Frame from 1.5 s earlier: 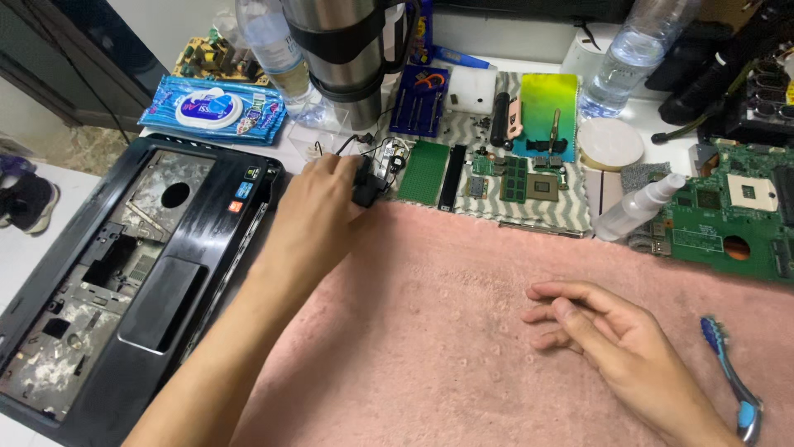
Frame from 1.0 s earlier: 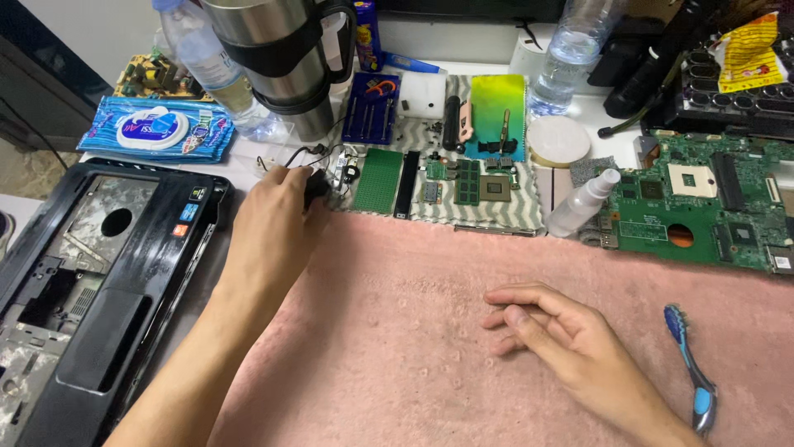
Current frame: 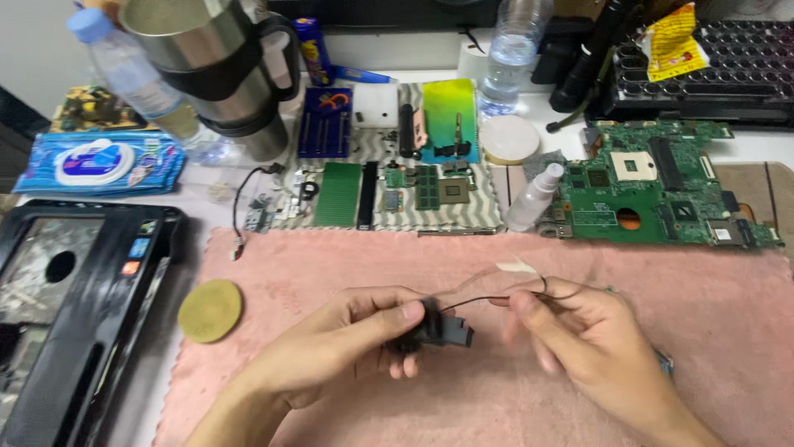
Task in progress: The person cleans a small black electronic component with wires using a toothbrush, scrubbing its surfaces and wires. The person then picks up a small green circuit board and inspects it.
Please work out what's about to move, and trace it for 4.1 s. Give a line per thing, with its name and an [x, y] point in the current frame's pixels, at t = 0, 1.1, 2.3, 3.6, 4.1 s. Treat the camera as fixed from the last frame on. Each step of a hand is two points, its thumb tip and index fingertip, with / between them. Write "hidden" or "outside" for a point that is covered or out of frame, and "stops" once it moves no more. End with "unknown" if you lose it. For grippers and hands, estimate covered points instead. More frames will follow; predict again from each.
black wired laptop speaker pair: [434, 328] [379, 304] [265, 248] [408, 316] [440, 319]
blue and gray toothbrush: [665, 364] [665, 364] [665, 364] [683, 358] [594, 318]
left hand: [416, 309]/[438, 327] [411, 326]/[419, 287] [283, 219]/[320, 241] [392, 292]/[446, 284] [431, 340]/[446, 304]
right hand: [518, 300]/[501, 320] [553, 330]/[545, 251] [475, 369]/[459, 352] [690, 378]/[685, 395] [545, 328]/[539, 281]

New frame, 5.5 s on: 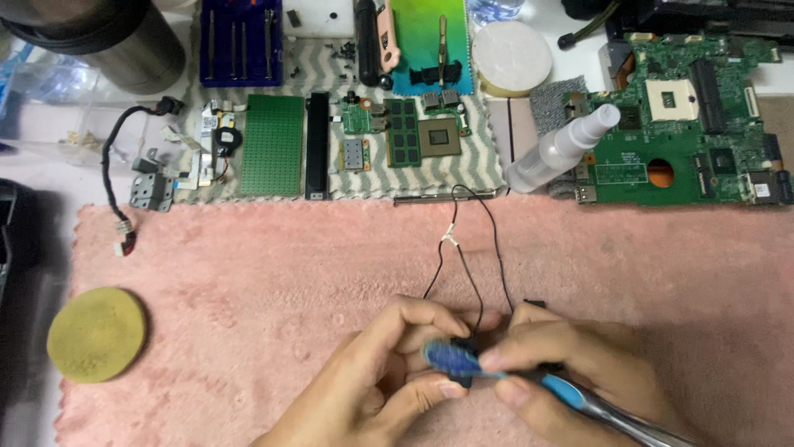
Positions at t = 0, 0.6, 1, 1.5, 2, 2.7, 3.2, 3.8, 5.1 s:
black wired laptop speaker pair: [462, 354] [480, 366] [491, 373] [503, 360] [470, 353] [475, 377] [474, 368] [475, 354] [452, 356]
blue and gray toothbrush: [573, 397] [569, 364] [595, 367] [656, 364] [711, 401] [615, 396] [643, 397] [618, 419] [613, 399]
left hand: [454, 387]/[460, 336] [462, 381]/[473, 342] [497, 411]/[447, 337] [507, 400]/[486, 334] [460, 388]/[483, 318] [473, 396]/[481, 336] [463, 399]/[482, 339] [470, 402]/[473, 340] [483, 385]/[485, 352]
right hand: [504, 390]/[484, 363] [495, 360]/[477, 357] [541, 375]/[510, 350] [574, 341]/[548, 308] [600, 364]/[570, 345] [519, 379]/[506, 358] [551, 374]/[526, 359] [514, 396]/[496, 374] [534, 380]/[515, 346]

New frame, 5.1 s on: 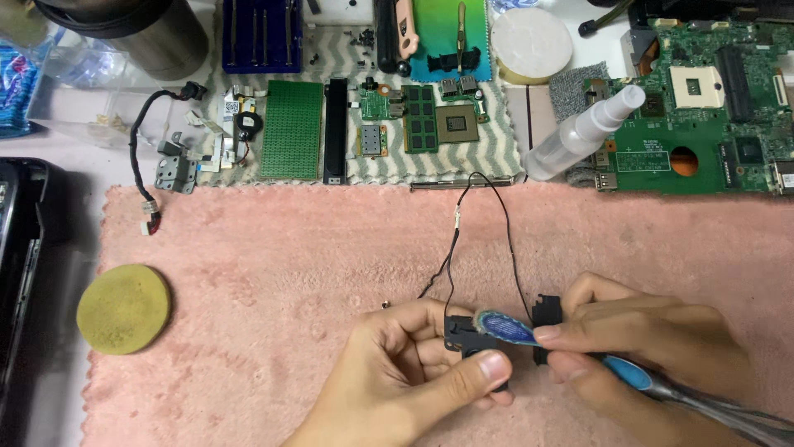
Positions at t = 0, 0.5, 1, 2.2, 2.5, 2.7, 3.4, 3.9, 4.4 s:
black wired laptop speaker pair: [469, 339] [475, 355] [480, 375] [494, 432] [500, 434] [498, 437] [503, 419] [484, 368] [484, 351]
blue and gray toothbrush: [635, 376] [614, 382] [621, 388] [614, 374] [634, 379] [634, 390] [651, 384] [662, 397] [645, 390]
left hand: [500, 366]/[501, 336] [510, 376]/[505, 366] [517, 382]/[508, 382] outside outside outside [518, 446]/outside [523, 408]/[504, 400] [516, 394]/[502, 378]
right hand: [552, 362]/[533, 328] [518, 363]/[506, 349] [528, 357]/[504, 365] [529, 395]/[512, 404] [538, 392]/[529, 405] [538, 402]/[520, 413] [550, 386]/[538, 392] [567, 387]/[543, 379] [553, 375]/[527, 361]

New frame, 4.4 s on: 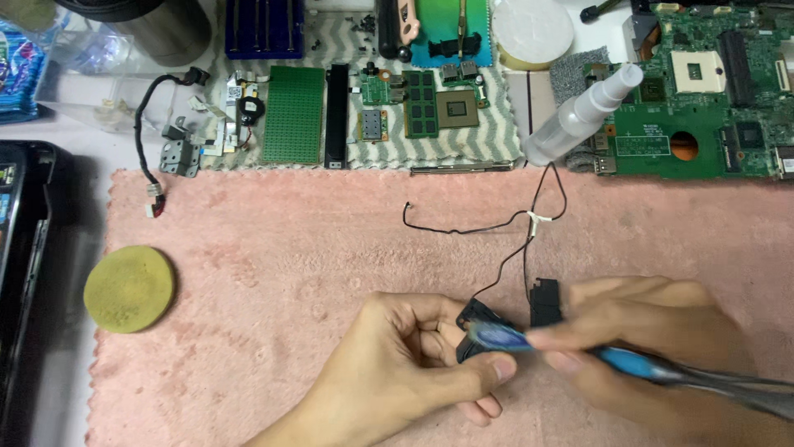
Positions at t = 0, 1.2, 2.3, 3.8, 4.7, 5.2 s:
black wired laptop speaker pair: [481, 330] [486, 317] [493, 323] [461, 298] [464, 303] [456, 311]
blue and gray toothbrush: [639, 365] [615, 386] [646, 383] [623, 379] [647, 372] [637, 393]
left hand: [512, 371]/[499, 357] [466, 309]/[520, 325] [477, 310]/[490, 385] [448, 295]/[450, 300] [465, 328]/[482, 260] [465, 347]/[465, 309]
right hand: [548, 353]/[523, 339] [525, 365]/[497, 335] [536, 352]/[504, 355] [537, 353]/[501, 333] [564, 346]/[533, 299] [550, 363]/[520, 327]

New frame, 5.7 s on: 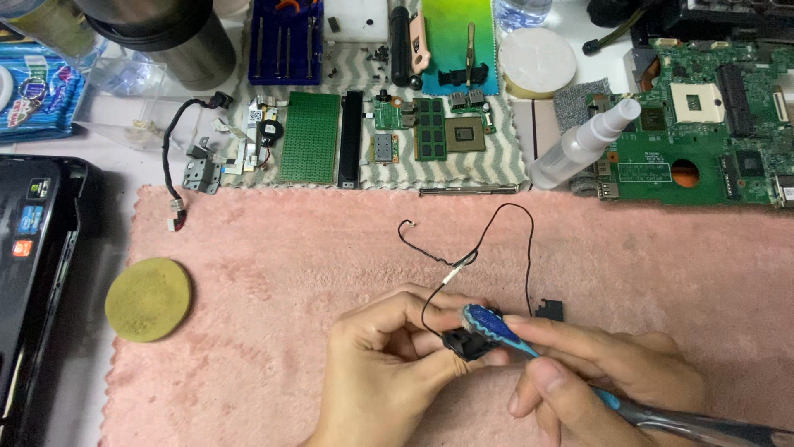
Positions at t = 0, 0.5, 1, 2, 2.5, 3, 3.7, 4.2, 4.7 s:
black wired laptop speaker pair: [468, 343] [468, 346] [452, 323] [493, 406] [476, 336] [496, 336] [483, 324] [486, 325] [489, 336]
blue and gray toothbrush: [614, 402] [625, 400] [610, 395] [653, 382] [684, 367] [663, 382] [649, 383] [661, 388] [649, 374]
left hand: [490, 358]/[468, 336] [474, 351]/[460, 326] [484, 346]/[464, 311] outside/[502, 407] [500, 384]/[498, 300] [494, 381]/[494, 315] [479, 359]/[473, 307] [484, 361]/[477, 308] [486, 358]/[480, 312]
right hand: [541, 364]/[511, 316] [557, 373]/[512, 323] [546, 359]/[523, 307] [588, 412]/[556, 414] [605, 370]/[562, 347] [566, 370]/[531, 348] [545, 363]/[511, 339] [555, 368]/[515, 349] [549, 352]/[516, 325]

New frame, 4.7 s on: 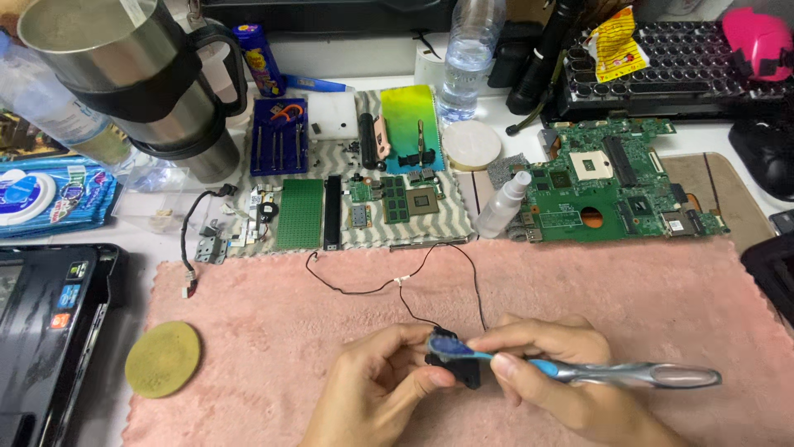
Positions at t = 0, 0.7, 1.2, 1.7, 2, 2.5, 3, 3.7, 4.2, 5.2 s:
black wired laptop speaker pair: [454, 360] [451, 387] [466, 360] [456, 337] [454, 344] [444, 342] [445, 336] [460, 364] [441, 373] [399, 357]
blue and gray toothbrush: [571, 371] [565, 383] [575, 383] [579, 363] [569, 375] [578, 370] [559, 385] [592, 351] [605, 318] [604, 323]
left hand: [451, 377]/[446, 342] [460, 410]/[432, 395] [459, 396]/[451, 352] [444, 364]/[426, 341] [447, 365]/[428, 345] [433, 350]/[422, 334] [415, 344]/[426, 339] [443, 367]/[458, 379] [424, 379]/[430, 334] [357, 418]/[309, 397]
right hand: [498, 365]/[472, 346] [491, 385]/[467, 378] [509, 384]/[488, 377] [516, 353]/[499, 341] [500, 355]/[483, 339] [511, 339]/[496, 325] [497, 364]/[497, 348] [526, 379]/[524, 367] [544, 319]/[542, 310] [542, 313]/[532, 303]

